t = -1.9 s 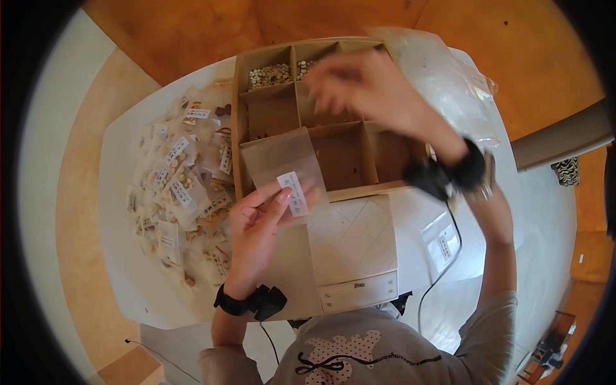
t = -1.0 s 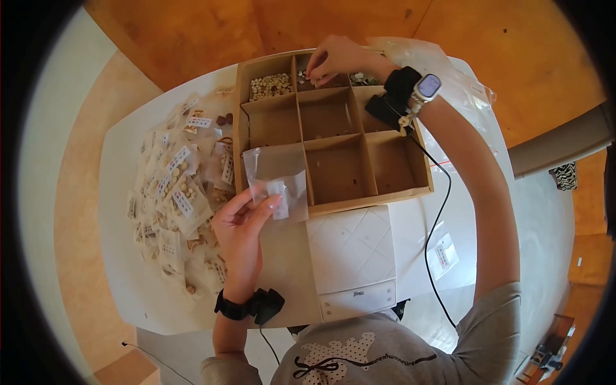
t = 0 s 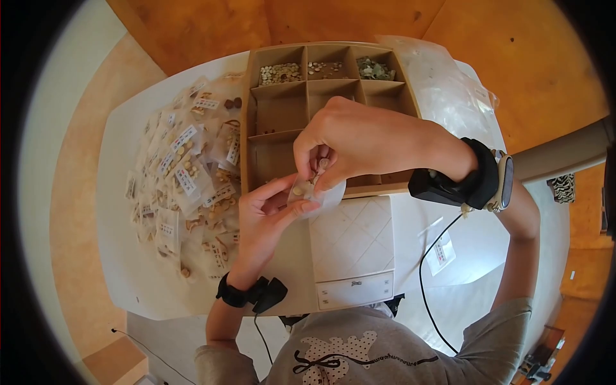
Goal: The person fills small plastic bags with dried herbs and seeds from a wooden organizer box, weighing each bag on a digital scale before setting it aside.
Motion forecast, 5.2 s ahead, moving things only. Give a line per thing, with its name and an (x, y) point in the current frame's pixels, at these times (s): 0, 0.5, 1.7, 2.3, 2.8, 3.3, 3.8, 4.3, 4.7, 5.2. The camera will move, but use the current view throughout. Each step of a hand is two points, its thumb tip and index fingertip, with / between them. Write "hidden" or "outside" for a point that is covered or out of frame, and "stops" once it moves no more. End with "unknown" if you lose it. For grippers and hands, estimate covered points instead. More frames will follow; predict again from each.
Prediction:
small clear labeled plastic bag: (316, 195) (309, 201) (302, 190) (298, 191) (298, 186) (297, 189) (313, 210) (313, 214) (314, 212) (305, 193)
pinch of dried round herb slices: (319, 169) hidden (300, 191) (301, 195) (301, 195) (294, 217) (307, 236) (305, 231) (304, 227) (302, 222)
left hand: (313, 204)/(305, 174) (296, 197)/(311, 183) (284, 194)/(306, 171) (286, 193)/(309, 174) (284, 192)/(306, 178) (274, 182)/(297, 171) (286, 196)/(298, 188) (287, 194)/(306, 187) (280, 193)/(305, 184) (273, 184)/(302, 165)
right hand: (321, 185)/(314, 168) (319, 215)/(302, 191) (323, 74)/(318, 63) (319, 64)/(321, 62) (313, 80)/(313, 76) (312, 64)/(314, 62) (313, 191)/(307, 178) (321, 211)/(308, 200) (314, 203)/(304, 197) (330, 69)/(329, 65)

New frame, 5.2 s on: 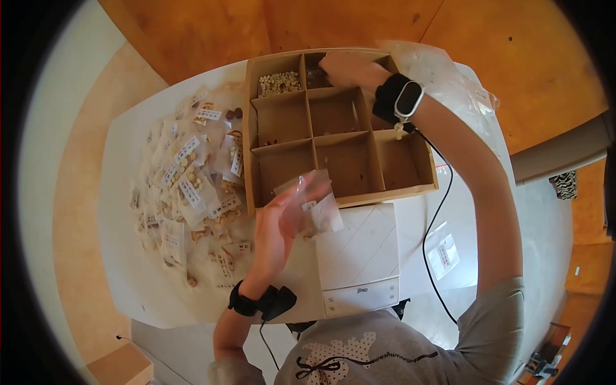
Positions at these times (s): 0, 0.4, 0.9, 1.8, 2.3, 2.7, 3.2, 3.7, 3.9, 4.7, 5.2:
small clear labeled plastic bag: (310, 203) (314, 208) (314, 208) (313, 209) (312, 209) (321, 223) (312, 210) (313, 209) (312, 208) (317, 216) (332, 232)
pinch of dried round herb slices: (308, 232) hidden hidden hidden (308, 239) (315, 245) (306, 237) (307, 236) (308, 234) (311, 240) (335, 232)
left hand: (278, 196)/(306, 175) (283, 198)/(315, 182) (284, 200)/(314, 182) (287, 201)/(317, 186) (283, 197)/(310, 180) (289, 203)/(304, 197) (282, 197)/(313, 179) (284, 199)/(314, 181) (282, 198)/(313, 181) (288, 201)/(305, 191) (318, 215)/(345, 200)
right hand: (331, 77)/(330, 72) (334, 80)/(336, 78) (329, 86)/(330, 89) (311, 86)/(313, 80) (315, 79)/(312, 81) (319, 205)/(310, 193) (310, 65)/(311, 67) (315, 91)/(319, 84) (313, 86)/(312, 80) (320, 203)/(312, 190) (323, 79)/(319, 77)

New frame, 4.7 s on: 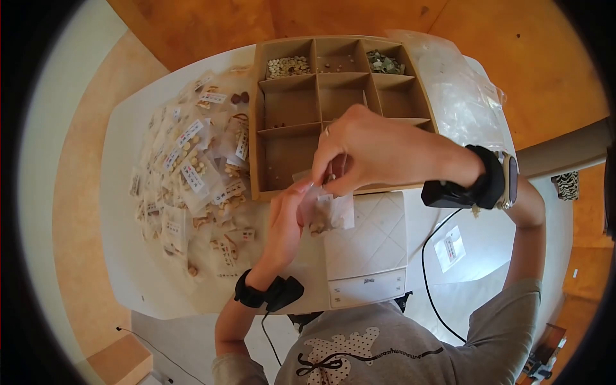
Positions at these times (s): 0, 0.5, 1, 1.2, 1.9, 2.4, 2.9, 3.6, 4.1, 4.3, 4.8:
small clear labeled plastic bag: (325, 203) (341, 219) (345, 220) (344, 220) (340, 217) (340, 219) (341, 219) (338, 210) (340, 215) (346, 221) (365, 229)
pinch of dried round herb slices: (319, 227) (344, 219) (346, 221) (346, 220) (341, 217) (341, 218) (343, 219) (338, 213) (336, 228) (342, 233) (366, 233)
left hand: (296, 186)/(313, 176) (328, 201)/(355, 187) (328, 206)/(357, 192) (325, 205)/(354, 193) (324, 204)/(348, 195) (325, 204)/(348, 198) (323, 199)/(351, 191) (315, 197)/(345, 187) (304, 195)/(326, 186) (311, 200)/(331, 195) (345, 228)/(376, 197)
right hand: (332, 188)/(324, 174) (333, 64)/(329, 62) (321, 71)/(320, 65) (322, 75)/(320, 70) (340, 62)/(340, 62) (322, 74)/(323, 71) (330, 79)/(339, 73) (326, 63)/(331, 60) (352, 198)/(343, 182) (354, 204)/(341, 192) (377, 237)/(387, 207)

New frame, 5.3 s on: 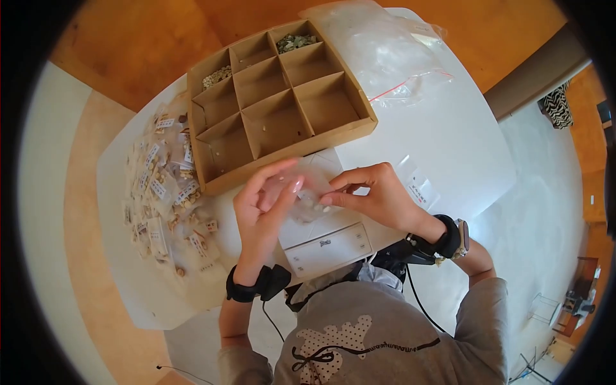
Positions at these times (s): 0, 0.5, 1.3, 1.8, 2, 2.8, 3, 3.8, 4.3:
small clear labeled plastic bag: (301, 194) (461, 235) (434, 274) (413, 264) (259, 235) hidden hidden hidden hidden
small clear labeled plastic bag: (418, 189) (418, 189) (418, 189) (418, 189) (418, 189) (418, 189) (418, 189) (362, 213) (288, 207)
pinch of dried round herb slices: (308, 206) (460, 247) (431, 282) (413, 270) (262, 237) hidden hidden hidden hidden
left hand: (289, 183)/(294, 160) (436, 238)/(441, 217) (421, 258)/(429, 249) (397, 254)/(397, 235) (241, 237)/(231, 221) (202, 154)/(201, 141) (208, 154)/(208, 144) (341, 201)/(338, 176) (272, 200)/(276, 193)
right hand: (327, 200)/(327, 194) (470, 250)/(464, 244) (452, 254)/(447, 251) (427, 251)/(432, 244) (461, 196)/(464, 187) (393, 181)/(408, 150) (389, 184)/(404, 149) (365, 172)/(313, 168) (243, 46)/(240, 48)

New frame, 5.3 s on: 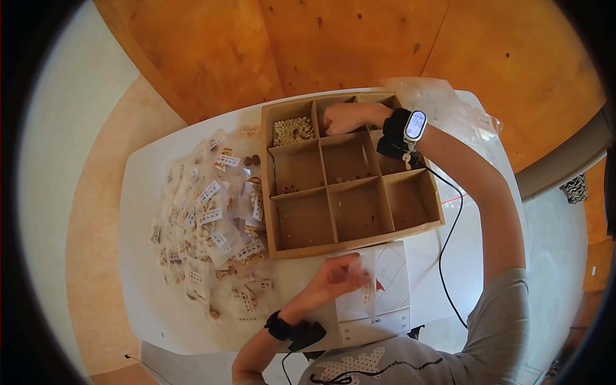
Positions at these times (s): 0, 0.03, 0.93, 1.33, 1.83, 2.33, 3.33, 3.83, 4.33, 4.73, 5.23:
small clear labeled plastic bag: (361, 283) (361, 283) (375, 279) (376, 280) (377, 280) (356, 253) (272, 208) (280, 208) (293, 208) (300, 219) (308, 219)
handful of pale seeds: hidden hidden hidden hidden hidden hidden hidden (291, 127) (281, 143) (295, 192) (311, 202)
left hand: (365, 283)/(361, 283) (365, 283)/(361, 284) (367, 283)/(352, 284) (369, 285)/(354, 286) (368, 285)/(355, 286) (343, 261)/(342, 247) (281, 227)/(272, 214) (285, 227)/(279, 214) (296, 231)/(285, 214) (304, 235)/(286, 213) (306, 241)/(299, 216)
right hand: (331, 129)/(332, 128) (331, 128)/(332, 127) (330, 126)/(328, 122) (332, 133)/(338, 132) (329, 130)/(329, 130) (317, 99)/(314, 95) (278, 143)/(285, 128) (277, 118)/(278, 123) (256, 159)/(283, 152) (274, 203)/(300, 198) (293, 215)/(319, 204)

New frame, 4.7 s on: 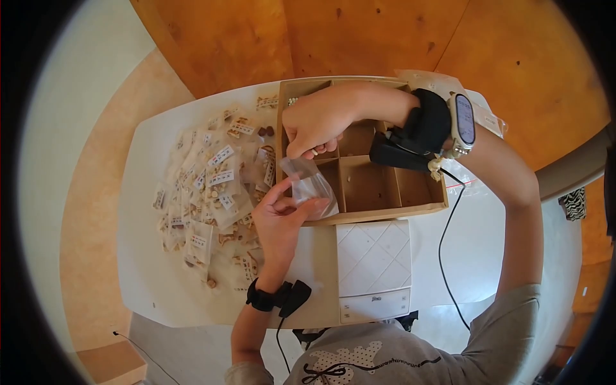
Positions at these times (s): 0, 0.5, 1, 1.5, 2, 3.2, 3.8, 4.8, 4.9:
small clear labeled plastic bag: (310, 189) (316, 192) (322, 201) (322, 207) (311, 216) (273, 188) (277, 194) (302, 211) (302, 211)
handful of pale seeds: (315, 151) (327, 165) (309, 171) (308, 172) (301, 210) (273, 199) (280, 215) (301, 214) (300, 214)
handful of pale seeds: hidden hidden hidden hidden hidden hidden (311, 97) (297, 191) (295, 197)
left hand: (316, 200)/(299, 178) (318, 204)/(312, 181) (330, 216)/(325, 195) (330, 211)/(325, 184) (326, 225)/(318, 171) (301, 197)/(272, 150) (293, 196)/(284, 153) (309, 227)/(321, 171) (310, 228)/(319, 173)
right hand: (293, 160)/(319, 157) (308, 176)/(334, 168) (324, 187)/(330, 176) (321, 198)/(310, 187) (316, 199)/(300, 193) (293, 122)/(295, 109) (291, 92)/(299, 96) (265, 202)/(290, 203) (264, 205)/(290, 205)

